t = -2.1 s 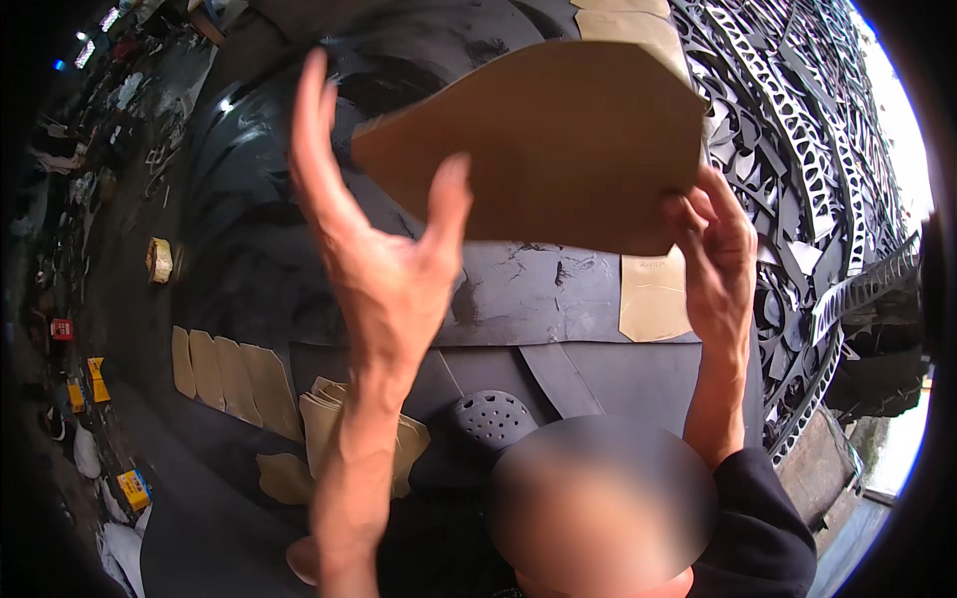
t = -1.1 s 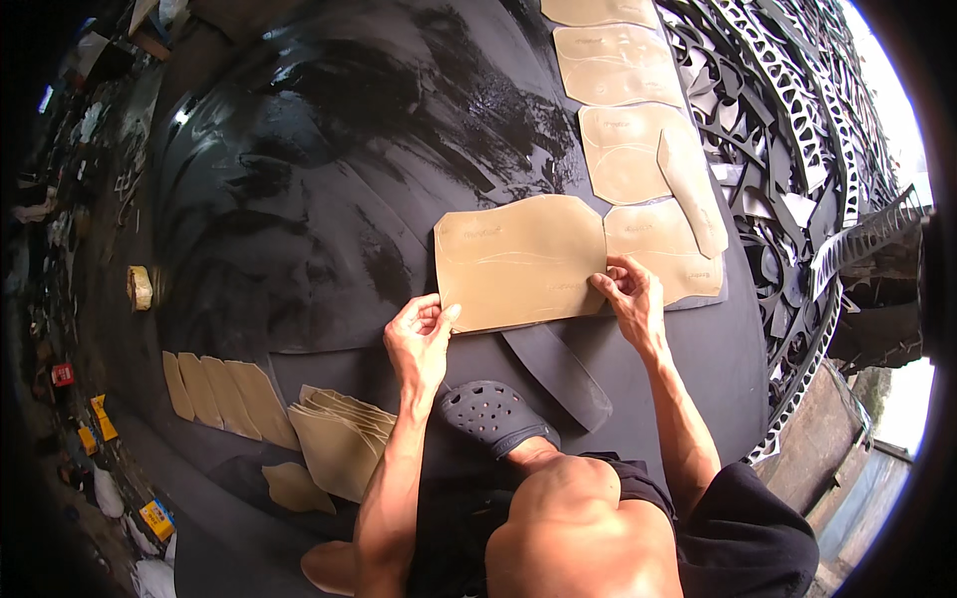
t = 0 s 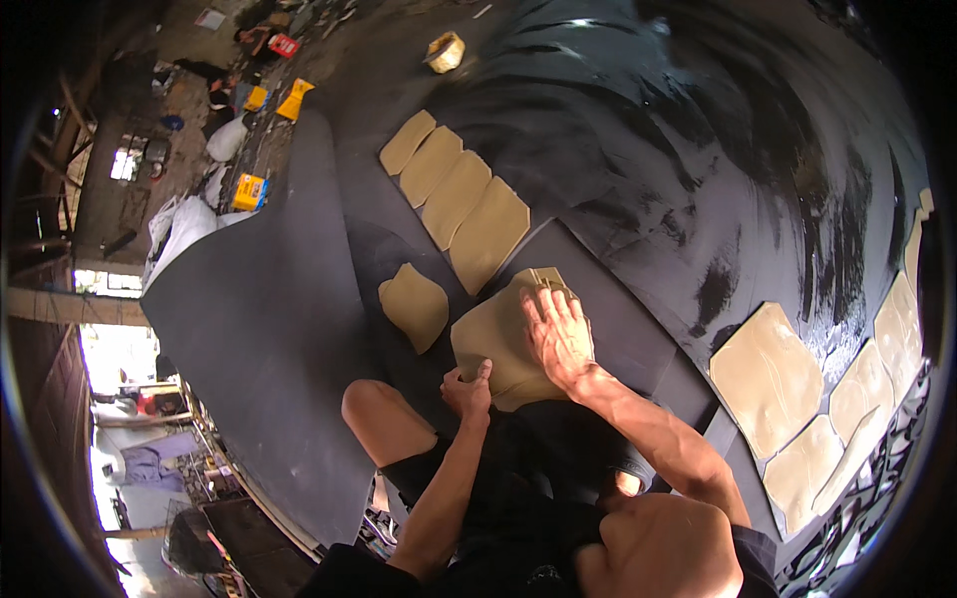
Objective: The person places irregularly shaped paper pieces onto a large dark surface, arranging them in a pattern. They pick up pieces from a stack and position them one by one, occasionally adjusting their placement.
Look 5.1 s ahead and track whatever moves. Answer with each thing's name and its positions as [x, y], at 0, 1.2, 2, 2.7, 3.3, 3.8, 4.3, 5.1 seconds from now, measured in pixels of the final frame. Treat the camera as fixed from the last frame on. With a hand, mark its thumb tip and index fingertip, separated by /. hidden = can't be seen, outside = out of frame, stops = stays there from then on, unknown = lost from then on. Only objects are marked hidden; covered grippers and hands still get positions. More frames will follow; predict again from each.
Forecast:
wide tan paper piece: [504, 344] [836, 308] [697, 433] [697, 433] [697, 433] [697, 433] [697, 433] [853, 271]
narrow tan paper piece: [852, 456] [852, 456] [853, 451] [800, 347] [806, 322] stops
left hand: [484, 364]/[465, 366] [780, 279]/[773, 266] [633, 414]/[628, 394] [771, 304]/[777, 274] [781, 275]/[778, 259] [782, 304]/[805, 284] [662, 418]/[655, 376] [804, 242]/[799, 223]
right hand: [532, 330]/[528, 293] [852, 363]/[854, 352] [838, 476]/[854, 479] [831, 385]/[831, 390] [835, 361]/[836, 366] [830, 354]/[861, 341] [757, 444]/[793, 430] [864, 343]/[877, 329]

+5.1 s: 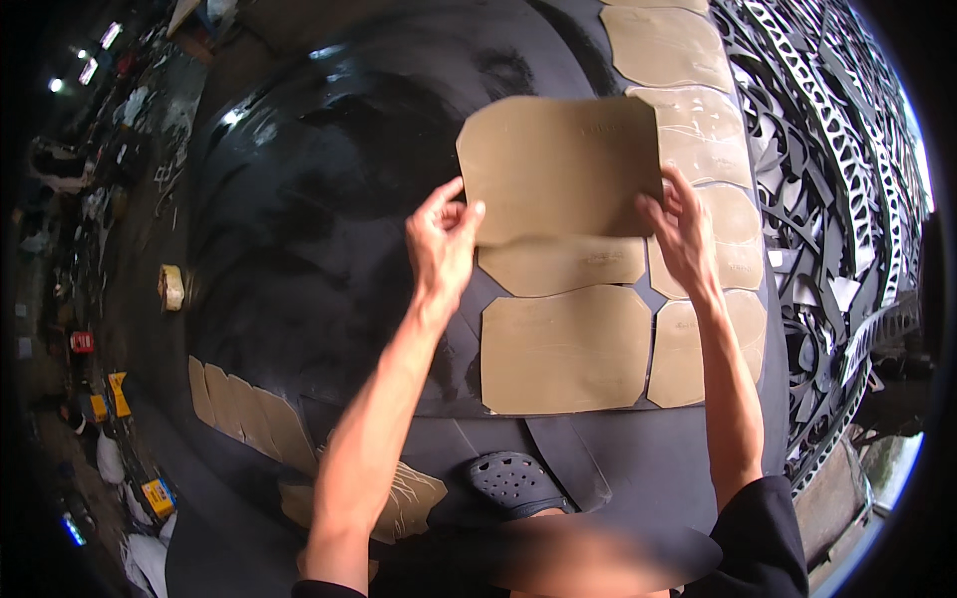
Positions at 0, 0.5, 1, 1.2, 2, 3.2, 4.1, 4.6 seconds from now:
wide tan paper piece: hidden hidden hidden hidden [391, 477] [513, 159] [534, 74] [534, 74]
left hand: [481, 209]/[467, 192] [480, 191]/[467, 189] [468, 201]/[462, 171] [510, 213]/[503, 168] [396, 507]/[396, 527] [442, 220]/[427, 212] [462, 121]/[447, 121] [467, 127]/[467, 88]
right hand: [641, 204]/[648, 172] [628, 184]/[635, 174] [621, 191]/[644, 158] [563, 176]/[582, 129] [421, 418]/[386, 389] [604, 169]/[605, 150] [605, 90]/[607, 79] [588, 82]/[593, 45]

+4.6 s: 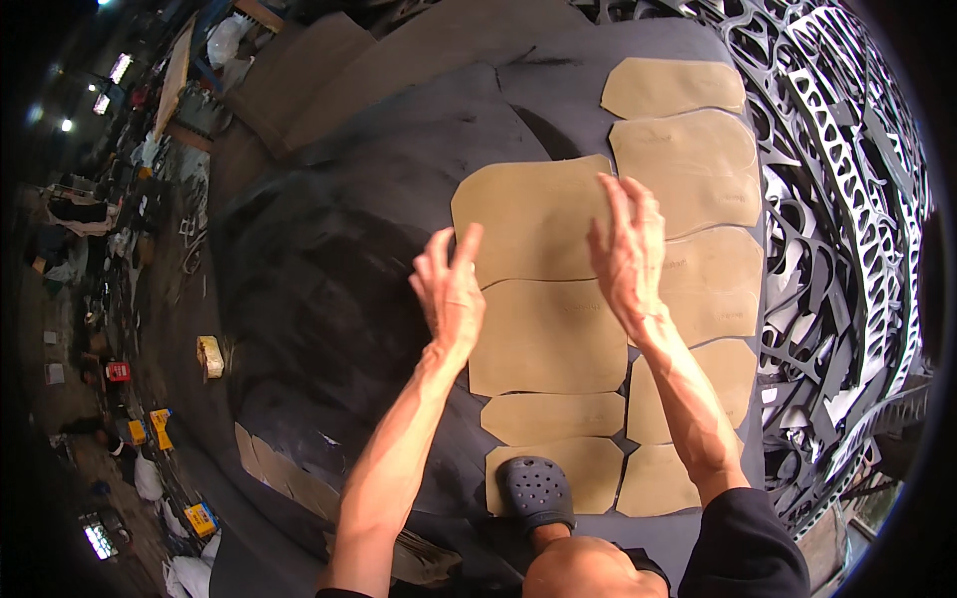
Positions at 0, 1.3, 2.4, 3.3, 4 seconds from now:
wide tan paper piece: hidden [424, 539] [486, 170] [515, 115] [511, 118]
left hand: [468, 274]/[464, 233] [414, 559]/[418, 569] [407, 230]/[404, 225] [454, 159]/[443, 152] [414, 442]/[393, 428]
right hand: [594, 226]/[602, 180] [486, 349]/[468, 330] [576, 193]/[576, 166] [589, 115]/[598, 89] [544, 147]/[540, 106]

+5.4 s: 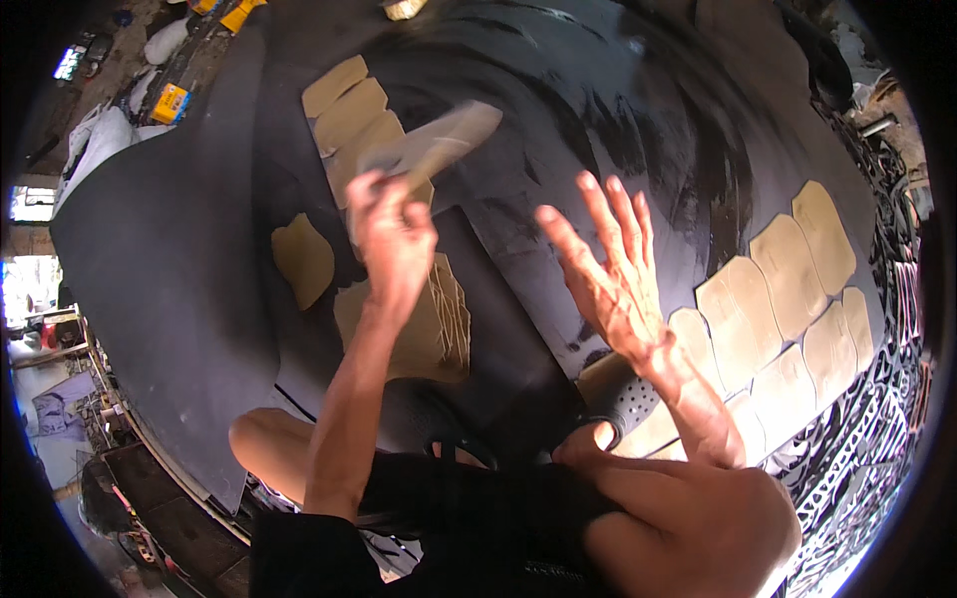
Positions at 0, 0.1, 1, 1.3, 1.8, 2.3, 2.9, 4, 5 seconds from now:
wide tan paper piece: [429, 154] [459, 163] [567, 278] [572, 283] [576, 292] stops
wide tan paper piece: [395, 332] [395, 332] [395, 332] [395, 332] [395, 332] [391, 320] [605, 238] [651, 231] [651, 231]
wide tan paper piece: hidden hidden hidden hidden hidden hidden [420, 308] hidden [391, 327]
left hand: [405, 212]/[406, 191] [486, 218]/[499, 193] [548, 324]/[520, 303] [550, 327]/[524, 301] [552, 330]/[531, 297] [369, 332]/[346, 347] [550, 263]/[530, 224] [585, 207]/[618, 180] [365, 334]/[338, 344]
right hand: [579, 257]/[548, 210] [586, 244]/[537, 196] [621, 287]/[624, 268] [622, 294]/[627, 274] [599, 289]/[603, 250] [526, 312]/[531, 266] [626, 283]/[604, 261] [673, 287]/[712, 268] [610, 290]/[642, 253]

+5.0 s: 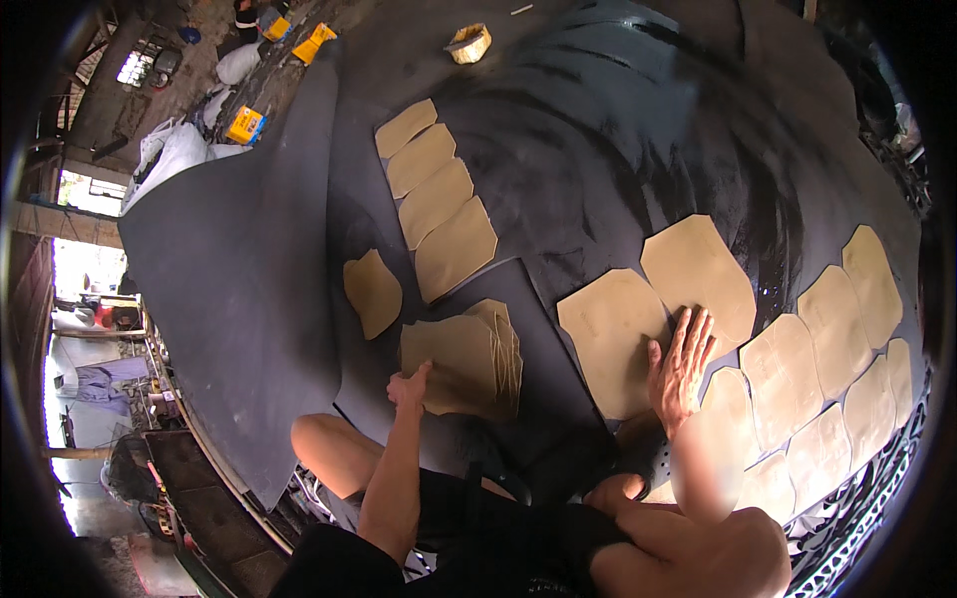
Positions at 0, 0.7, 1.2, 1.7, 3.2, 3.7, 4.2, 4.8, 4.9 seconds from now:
wide tan paper piece: [450, 363] [753, 240] [753, 241] [762, 236] stops
wide tan paper piece: hidden hidden hidden hidden [453, 348] [470, 360] [669, 241] [808, 205] [805, 207]
left hand: [425, 367]/[398, 373] [688, 199]/[684, 190] [709, 197]/[702, 185] [730, 260]/[744, 231] [448, 353]/[433, 346] [441, 374]/[432, 364] [639, 241]/[621, 213] [767, 168]/[755, 159] [762, 173]/[753, 164]
right hand: [658, 345]/[691, 310] [773, 310]/[769, 299] [771, 298]/[781, 298] [773, 268]/[811, 252] [702, 292]/[717, 274] [624, 285]/[625, 270] [725, 291]/[707, 276] [833, 248]/[841, 248] [829, 254]/[838, 251]

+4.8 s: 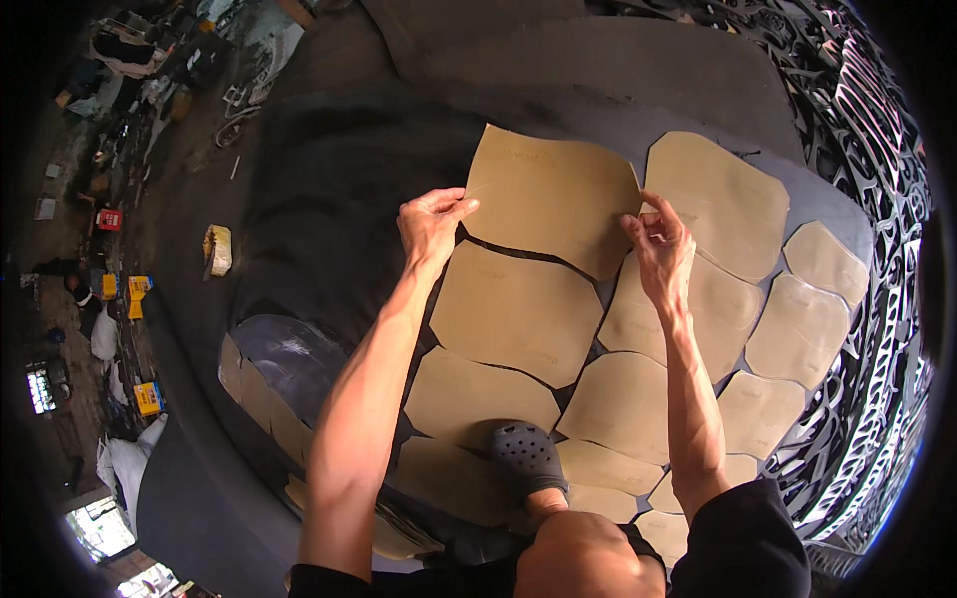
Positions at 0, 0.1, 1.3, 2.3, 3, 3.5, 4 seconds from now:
wide tan paper piece: hidden hidden hidden [343, 519] [287, 440] [348, 420] [356, 423]
left hand: [477, 202]/[464, 193] [478, 208]/[466, 199] [338, 470]/[319, 469] [389, 516]/[359, 521] [329, 471]/[326, 453] [388, 455]/[388, 455] [391, 456]/[381, 456]
right hand: [625, 214]/[641, 192] [626, 219]/[640, 196] [530, 223]/[542, 177] [380, 494]/[338, 502] [296, 408]/[284, 396] [349, 386]/[344, 375] [357, 382]/[337, 366]

